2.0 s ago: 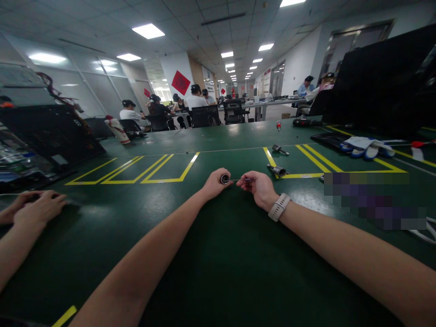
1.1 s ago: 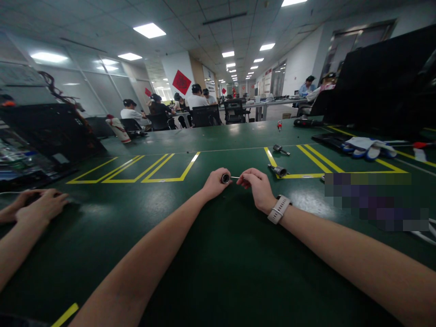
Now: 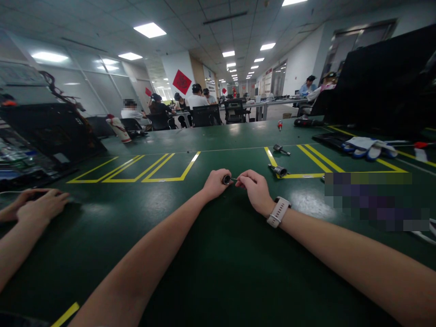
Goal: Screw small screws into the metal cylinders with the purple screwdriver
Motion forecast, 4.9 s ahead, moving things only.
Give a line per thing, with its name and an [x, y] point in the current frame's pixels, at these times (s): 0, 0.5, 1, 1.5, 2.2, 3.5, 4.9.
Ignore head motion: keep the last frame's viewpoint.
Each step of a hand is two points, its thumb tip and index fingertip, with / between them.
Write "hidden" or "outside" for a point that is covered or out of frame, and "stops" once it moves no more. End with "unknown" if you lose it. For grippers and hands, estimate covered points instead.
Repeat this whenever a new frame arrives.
purple screwdriver: [237, 182] [246, 181] [246, 182] [246, 181] [248, 181] [241, 187] [246, 182]
right hand: [241, 179]/[239, 183] [248, 177]/[244, 179] [245, 177]/[244, 179] [248, 176]/[246, 178] [250, 176]/[248, 179] [234, 185]/[233, 190] [247, 176]/[245, 179]

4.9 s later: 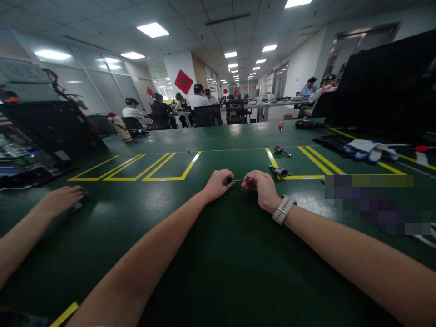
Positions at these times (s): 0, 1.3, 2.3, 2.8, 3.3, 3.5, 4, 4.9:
purple screwdriver: [247, 182] [252, 174] [251, 176] [250, 175] [264, 156] [278, 159] [277, 166] [254, 207]
metal cylinder: [228, 181] [222, 178] hidden hidden hidden hidden [185, 182] [185, 182]
metal cylinder: [281, 172] [281, 172] [281, 172] [281, 172] [279, 171] [278, 171] [277, 171] [268, 200]
left hand: [234, 183]/[231, 183] [228, 179]/[227, 181] [244, 191]/[241, 192] [211, 176]/[209, 178] [204, 173]/[201, 176] [205, 172]/[201, 175] [217, 172]/[214, 174] [253, 229]/[254, 214]
right hand: [248, 176]/[246, 179] [252, 171]/[252, 172] [251, 172]/[251, 173] [251, 172]/[251, 174] [260, 151]/[257, 158] [271, 160]/[273, 160] [271, 170]/[271, 166] [249, 216]/[244, 210]

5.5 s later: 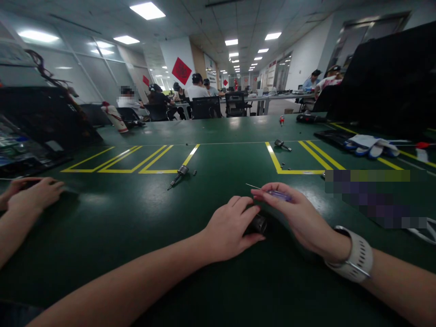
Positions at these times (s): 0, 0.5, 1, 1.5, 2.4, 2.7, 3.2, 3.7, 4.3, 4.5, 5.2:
purple screwdriver: [272, 193] [286, 196] [283, 199] [282, 196] [268, 237] [268, 240] [268, 242] [269, 243] [269, 239] [271, 237] [275, 221]
metal cylinder: [258, 223] [244, 204] [240, 198] [237, 201] [235, 205] [235, 206] [236, 207] [236, 207] [237, 207] [236, 207] [237, 204]
left hand: [263, 239]/[262, 213] [249, 212]/[246, 202] [247, 207]/[245, 195] [242, 210]/[242, 193] [240, 204]/[242, 197] [240, 205]/[243, 197] [241, 205]/[245, 199] [242, 205]/[245, 199] [241, 204]/[241, 198] [240, 206]/[240, 199] [239, 213]/[242, 197]
right hand: [263, 195]/[263, 191] [277, 182]/[281, 195] [269, 192]/[276, 208] [279, 185]/[277, 197] [256, 234]/[250, 236] [255, 236]/[249, 237] [255, 238]/[249, 239] [256, 237]/[250, 238] [255, 237]/[251, 237] [258, 238]/[252, 236] [260, 220]/[258, 226]

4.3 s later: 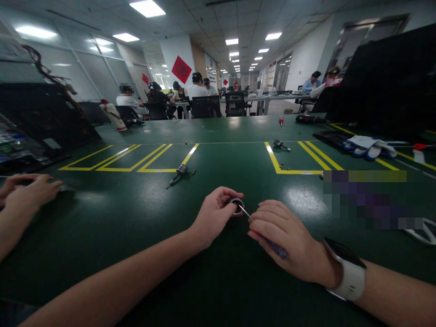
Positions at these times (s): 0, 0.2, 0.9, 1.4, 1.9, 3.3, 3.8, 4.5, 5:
purple screwdriver: [267, 238] [269, 236] [273, 220] [271, 229] [292, 209] [273, 232] [271, 235] [280, 212] [284, 225]
small screw: [253, 229] [253, 229] [253, 229] [253, 229] [253, 229] [253, 229] [253, 229] [253, 229] [242, 209]
left hand: [239, 203]/[240, 197] [238, 205]/[239, 198] [237, 212]/[240, 196] [239, 207]/[240, 195] [237, 204]/[238, 195] [241, 206]/[244, 195] stops
right hand: [254, 236]/[249, 236] [256, 237]/[250, 235] [259, 219]/[256, 225] [258, 228]/[253, 229] [276, 204]/[276, 219] [258, 233]/[255, 230] [258, 235]/[255, 234] [266, 207]/[270, 224] [270, 224]/[268, 231]

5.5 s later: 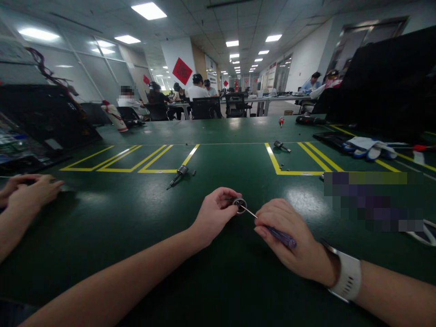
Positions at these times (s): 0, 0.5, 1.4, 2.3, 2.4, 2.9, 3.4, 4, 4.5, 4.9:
purple screwdriver: [272, 230] [271, 235] [268, 241] [248, 180] [243, 178] [239, 191] [234, 185] stops
metal cylinder: [238, 205] [238, 209] [236, 207] [214, 173] [214, 174] [217, 180] stops
left hand: [241, 209]/[239, 197] [239, 209]/[238, 205] [238, 208]/[238, 204] [225, 178]/[219, 173] [227, 178]/[219, 174] [226, 181]/[219, 183] stops
right hand: [260, 230]/[254, 230] [257, 235]/[252, 235] [253, 238]/[250, 237] [239, 172]/[237, 185] [237, 169]/[233, 180] [230, 189]/[229, 193] [234, 182]/[233, 186] [233, 183]/[230, 187] [232, 185]/[229, 190] [235, 182]/[231, 187]

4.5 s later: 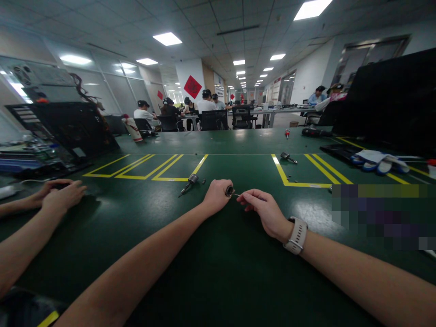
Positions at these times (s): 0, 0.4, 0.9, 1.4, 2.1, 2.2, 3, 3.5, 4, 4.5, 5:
purple screwdriver: [244, 197] [245, 195] [244, 195] [247, 195] [247, 196] [248, 196] [246, 196] [248, 196] [249, 200] [254, 198] [256, 195]

